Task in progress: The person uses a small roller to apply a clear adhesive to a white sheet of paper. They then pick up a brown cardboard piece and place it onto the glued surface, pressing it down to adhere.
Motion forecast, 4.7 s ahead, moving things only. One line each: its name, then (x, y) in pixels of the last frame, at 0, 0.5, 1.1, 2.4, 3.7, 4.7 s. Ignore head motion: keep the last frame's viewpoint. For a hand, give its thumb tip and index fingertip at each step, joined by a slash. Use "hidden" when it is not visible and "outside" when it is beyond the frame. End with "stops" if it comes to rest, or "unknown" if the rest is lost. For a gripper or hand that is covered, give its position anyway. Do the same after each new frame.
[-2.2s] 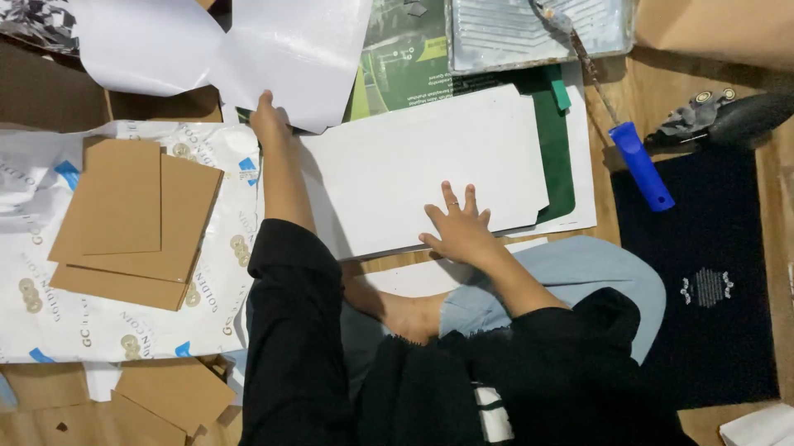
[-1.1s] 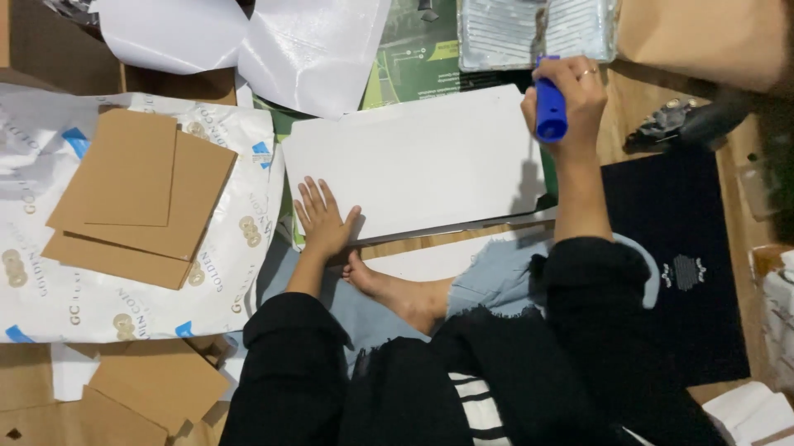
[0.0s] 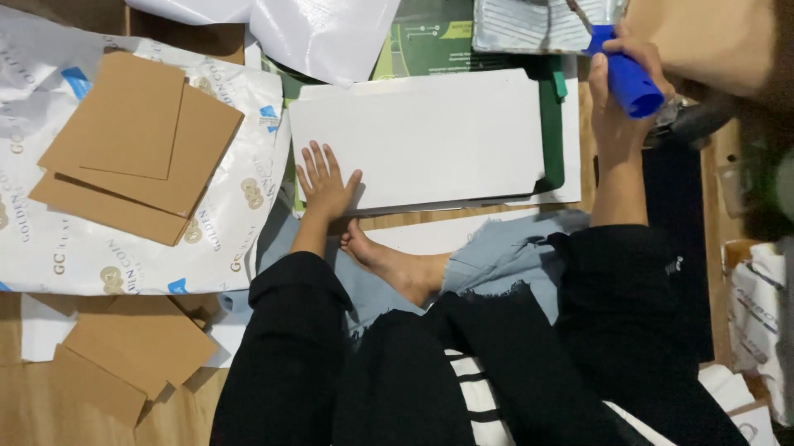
small roller with blue handle: (600, 40) (542, 58) (620, 114) (557, 50) (629, 163) (709, 171)
left hand: (360, 171)/(324, 144) (360, 170)/(325, 142) (358, 169)/(324, 133) (344, 168)/(328, 145) (405, 218)/(405, 207) (393, 211)/(393, 203)
right hand: (600, 59)/(607, 50) (520, 94)/(527, 79) (774, 79)/(747, 64) (714, 8)/(702, 24) (669, 125)/(688, 137) (787, 137)/(792, 140)

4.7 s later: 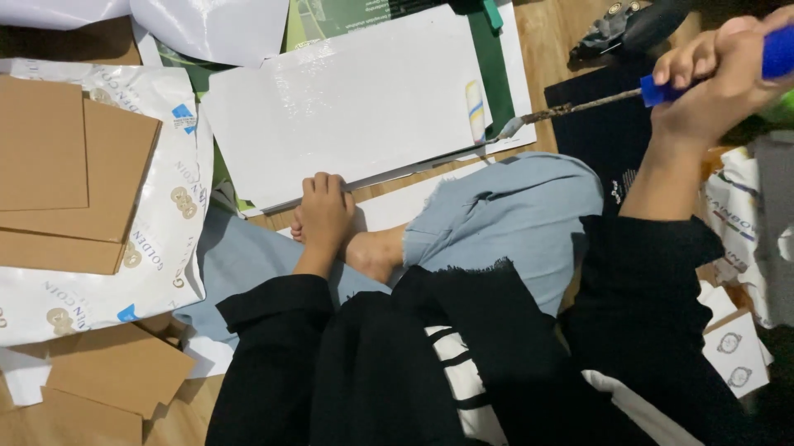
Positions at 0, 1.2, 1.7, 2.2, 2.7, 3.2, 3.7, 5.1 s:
small roller with blue handle: (639, 92) (561, 175) (526, 134) (529, 100) (561, 160) (568, 192) (556, 215) (547, 132)
white paper sheet with notched corners: (345, 107) (350, 109) (350, 110) (348, 109) (346, 112) (342, 115) (341, 126) (342, 109)
left hand: (341, 193)/(338, 186) (399, 181)/(396, 164) (430, 178)/(429, 167) (429, 179)/(427, 166) (427, 175)/(429, 161) (427, 180)/(428, 160) (371, 174)/(366, 157) (262, 169)/(231, 163)
right hand: (719, 35)/(723, 38) (584, 179)/(641, 168) (533, 161)/(541, 169) (548, 117)/(554, 130) (588, 164)/(600, 170) (604, 205)/(622, 214) (599, 213)/(616, 223) (613, 71)/(610, 98)

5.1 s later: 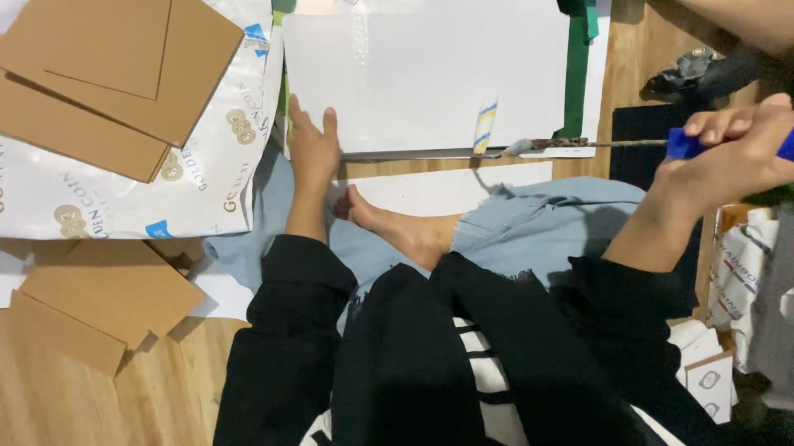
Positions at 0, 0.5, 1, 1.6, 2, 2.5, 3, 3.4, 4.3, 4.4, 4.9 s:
small roller with blue handle: (658, 144) (601, 109) (443, 135) (376, 86) (392, 75) (373, 75) (388, 106) (393, 127) (443, 172) (435, 168) (473, 174)
left hand: (326, 112)/(290, 97) (314, 98)/(283, 87) (266, 85)/(278, 83) (269, 85)/(270, 86) (273, 89)/(269, 89) (286, 101)/(280, 107) (263, 99)/(276, 113) (259, 98)/(276, 97) (271, 103)/(283, 96) (279, 102)/(283, 98) (291, 102)/(290, 103)
right hand: (753, 98)/(740, 123) (671, 53)/(680, 76) (478, 145)/(495, 147) (389, 128)/(407, 116) (414, 90)/(431, 94) (399, 76)/(408, 95) (423, 114)/(431, 129) (419, 134)/(431, 151) (471, 190)/(481, 193) (465, 186)/(474, 191) (513, 196)/(521, 217)

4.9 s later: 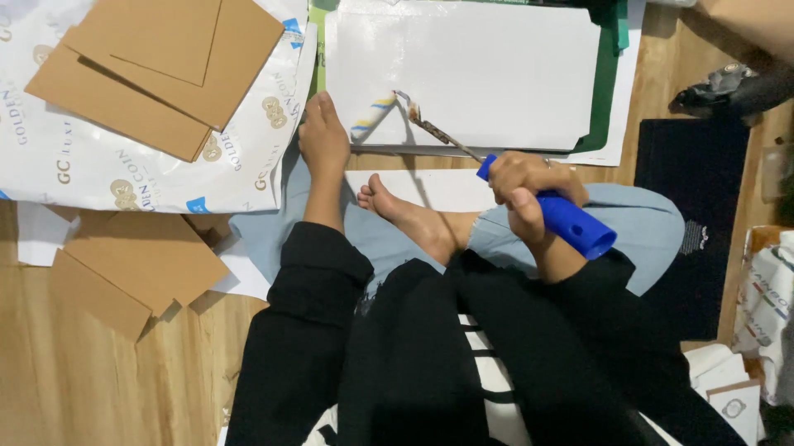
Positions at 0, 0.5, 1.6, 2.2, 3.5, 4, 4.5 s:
small roller with blue handle: (486, 166) (599, 177) (564, 115) (642, 98) (701, 75) (708, 63) (686, 45)
white paper sheet with notched corners: (462, 74) (464, 70) (461, 79) (463, 75) (488, 73) outside hidden
left hand: (320, 94)/(319, 96) (330, 90)/(326, 72) (339, 56)/(330, 46) (352, 28)/(343, 22) (352, 30)/(361, 17) outside unknown
right hand: (524, 189)/(532, 211) (687, 179)/(661, 204) (582, 124)/(596, 141) (674, 99)/(673, 119) (761, 103)/(715, 90) (766, 88)/(720, 82) (742, 64)/(699, 72)

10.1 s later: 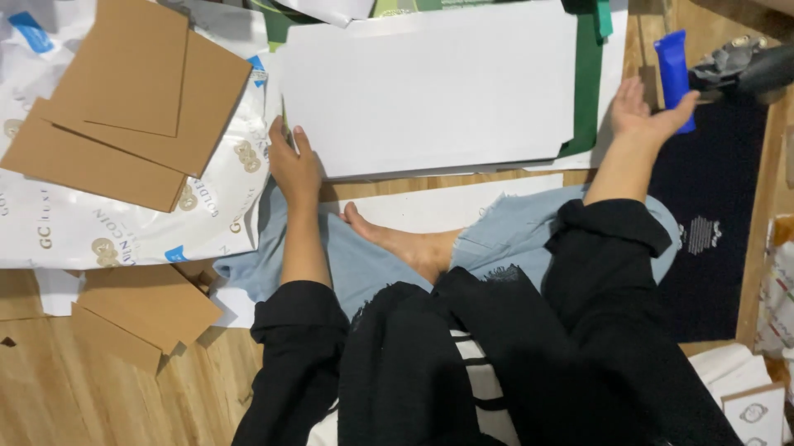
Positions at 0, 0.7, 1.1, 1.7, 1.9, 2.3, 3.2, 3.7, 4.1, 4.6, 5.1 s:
small roller with blue handle: (670, 43) (675, 34) (676, 20) outside outside outside (553, 72) (553, 67) (552, 72) (557, 69) (545, 45)
glossy curled white sheet: (329, 9) outside outside outside outside outside hidden hidden hidden hidden hidden
left hand: (295, 130)/(278, 118) outside/(332, 13) outside/(303, 1) (307, 152)/(290, 140) (295, 153)/(279, 143) (316, 141)/(285, 118) (289, 134)/(271, 110) (306, 134)/(295, 117) (314, 138)/(303, 123) (311, 136)/(294, 112) (305, 137)/(289, 116)
right hand: (696, 95)/(645, 99) (711, 89)/(671, 82) (711, 76)/(671, 70) (576, 6)/outside outside outside (538, 111)/(547, 99) (538, 102)/(557, 77) (538, 103)/(557, 79) (541, 95)/(560, 68) (531, 69)/(536, 58)

